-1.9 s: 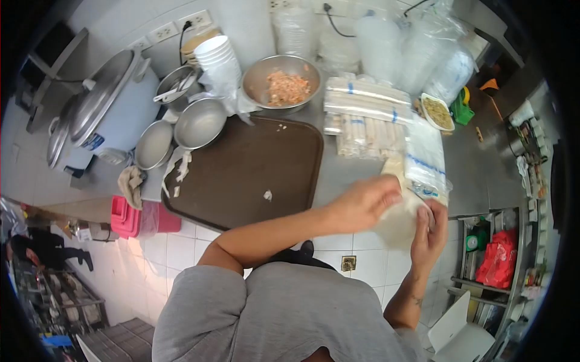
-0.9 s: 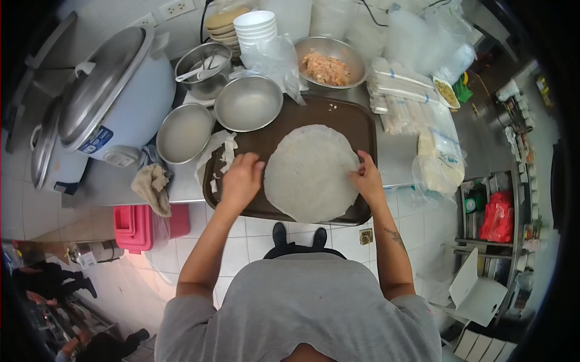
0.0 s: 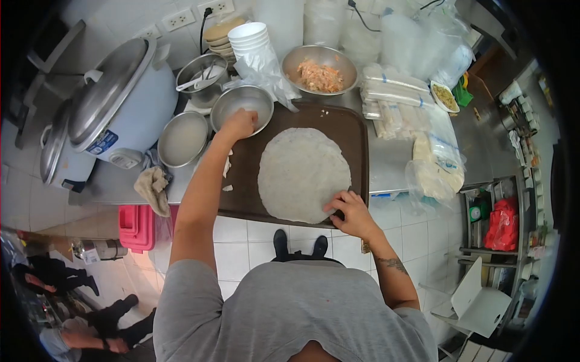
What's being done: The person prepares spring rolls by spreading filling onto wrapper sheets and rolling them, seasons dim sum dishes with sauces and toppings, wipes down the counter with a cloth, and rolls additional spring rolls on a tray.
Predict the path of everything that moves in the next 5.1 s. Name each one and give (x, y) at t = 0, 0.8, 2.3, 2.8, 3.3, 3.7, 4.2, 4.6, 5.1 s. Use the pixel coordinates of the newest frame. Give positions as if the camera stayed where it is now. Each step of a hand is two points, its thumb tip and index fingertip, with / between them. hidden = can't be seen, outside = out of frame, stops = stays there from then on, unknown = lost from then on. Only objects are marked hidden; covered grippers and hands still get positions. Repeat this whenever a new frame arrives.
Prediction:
portion of orange minced filling: hidden hidden hidden hidden hidden (309, 82) (309, 170) (306, 173) (304, 176)
left hand: (251, 124)/(252, 118) (275, 147)/(275, 145) (271, 156)/(272, 151) (317, 73)/(316, 72) (330, 99)/(325, 96) (323, 74)/(324, 81) (303, 176)/(309, 170) (298, 175)/(301, 161) (282, 184)/(288, 168)
right hand: (334, 216)/(329, 210) (323, 168)/(334, 139) (341, 175)/(351, 164) (338, 118)/(341, 108) (331, 96)/(336, 93) (342, 94)/(346, 87) (316, 175)/(314, 166) (311, 179)/(310, 162) (321, 183)/(320, 167)

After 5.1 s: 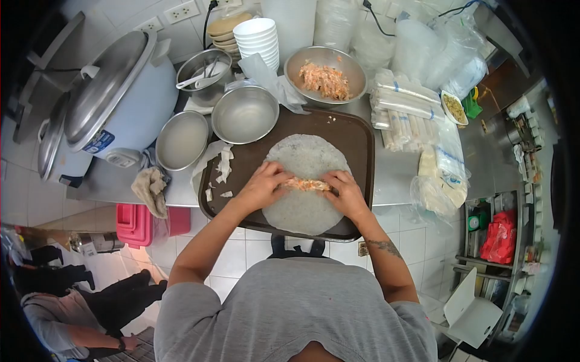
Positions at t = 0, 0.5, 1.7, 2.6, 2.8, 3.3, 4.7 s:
left hand: (284, 193)/(291, 177) (290, 180)/(291, 174) (313, 103)/(313, 100) (322, 101)/(322, 99) (329, 104)/(325, 101) (314, 184)/(316, 180) (284, 192)/(295, 178)
right hand: (324, 194)/(324, 177) (323, 183)/(323, 173) (338, 106)/(343, 103) (337, 108)/(344, 103) (338, 107)/(344, 102) (338, 165)/(339, 155) (317, 195)/(317, 181)

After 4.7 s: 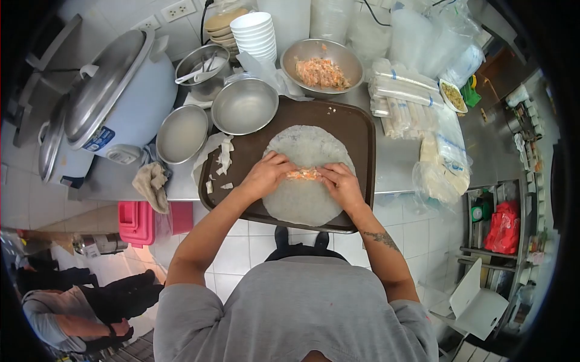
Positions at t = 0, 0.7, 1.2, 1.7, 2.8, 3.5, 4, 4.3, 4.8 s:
portion of orange minced filling: (305, 175) (301, 174) (295, 173) (303, 174) (305, 172) (291, 171) stops
left hand: (286, 181)/(297, 167) (292, 178)/(296, 168) (282, 179)/(288, 164) (280, 181)/(285, 161) (295, 183)/(300, 165) (272, 175)/(279, 162) (272, 172)/(277, 164) (282, 173)/(281, 167) (281, 176)/(285, 164)
right hand: (319, 184)/(318, 169) (306, 180)/(303, 167) (298, 182)/(298, 157) (321, 186)/(318, 168) (308, 189)/(307, 164) (291, 181)/(293, 163) (294, 182)/(294, 168) (299, 178)/(299, 165) (303, 180)/(302, 167)

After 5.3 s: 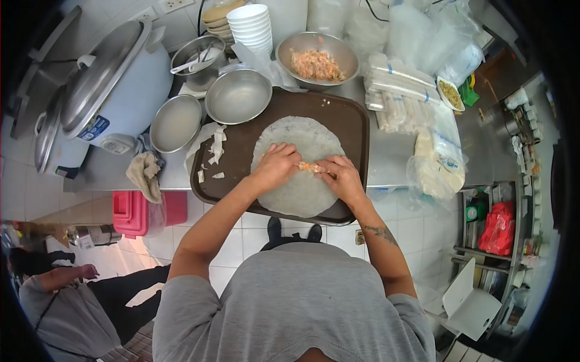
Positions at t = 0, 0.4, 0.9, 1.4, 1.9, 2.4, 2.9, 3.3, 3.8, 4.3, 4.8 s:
round white spring roll wrapper: (298, 167) (298, 167) (298, 167) (298, 167) (298, 167) (299, 166) (301, 166) (304, 153) (303, 168) stops
left hand: (297, 172)/(300, 163) (275, 171)/(281, 152) (283, 169)/(287, 160) (261, 175)/(264, 152) (272, 215)/(274, 208) (275, 215)/(277, 209) (269, 208)/(273, 202) (274, 164)/(278, 158) (323, 99)/(322, 98) (363, 71)/(348, 77) (364, 85)/(348, 77)
right hand: (321, 176)/(319, 165) (327, 178)/(329, 158) (302, 168)/(301, 155) (324, 184)/(325, 156) (324, 180)/(323, 161) (321, 213)/(318, 192) (317, 210)/(307, 202) (330, 186)/(327, 165) (319, 218)/(313, 213) (354, 197)/(352, 186) (352, 194)/(349, 182)

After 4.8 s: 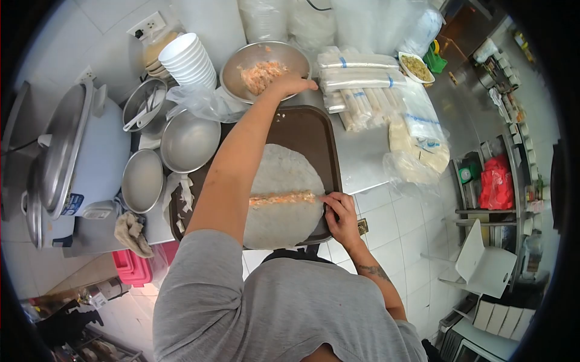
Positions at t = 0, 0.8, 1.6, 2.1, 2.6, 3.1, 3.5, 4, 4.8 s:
round white spring roll wrapper: (281, 196) (281, 196) (281, 196) (267, 200) (266, 201) (265, 197) (269, 189) (265, 180) (266, 182)
portion of orange minced filling: (281, 198) (259, 201) (290, 197) (263, 200) (263, 200) (279, 202) hidden hidden hidden
left hand: (318, 88)/(300, 83) (306, 198)/(306, 195) (289, 206)/(288, 191) (263, 250)/(264, 244) (259, 248)/(262, 244) (256, 228)/(263, 222) (252, 180)/(260, 174) (249, 211)/(248, 195) (254, 213)/(255, 198)
right hand: (330, 209)/(323, 199) (320, 211)/(323, 187) (308, 205)/(302, 188) (290, 207)/(285, 193) (282, 208)/(279, 179) (304, 206)/(297, 191) (306, 208)/(308, 190) (286, 217)/(283, 189) (286, 212)/(284, 194)

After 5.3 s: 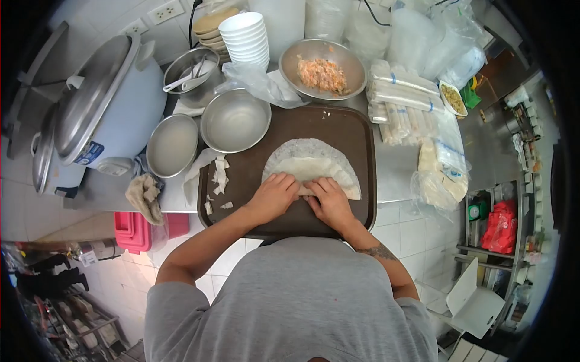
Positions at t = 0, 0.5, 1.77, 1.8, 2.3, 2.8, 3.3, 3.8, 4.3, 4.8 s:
round white spring roll wrapper: (311, 169) (311, 164) (310, 164) (310, 163) (313, 165) (313, 165) (311, 164) (311, 163) (308, 161) (310, 158)
left hand: (293, 201)/(297, 186) (288, 197)/(292, 181) (249, 132)/(252, 128) (257, 138)/(260, 133) (294, 164)/(302, 156) (292, 195)/(294, 181) (303, 195)/(305, 180) (300, 177)/(303, 174) (297, 188)/(308, 176) (297, 179)/(307, 166)
right hand: (308, 202)/(305, 183) (319, 196)/(317, 181) (323, 200)/(323, 177) (326, 201)/(325, 178) (328, 203)/(328, 181) (312, 199)/(307, 181) (315, 195)/(311, 181) (340, 179)/(339, 173) (327, 185)/(320, 172) (321, 174)/(315, 163)

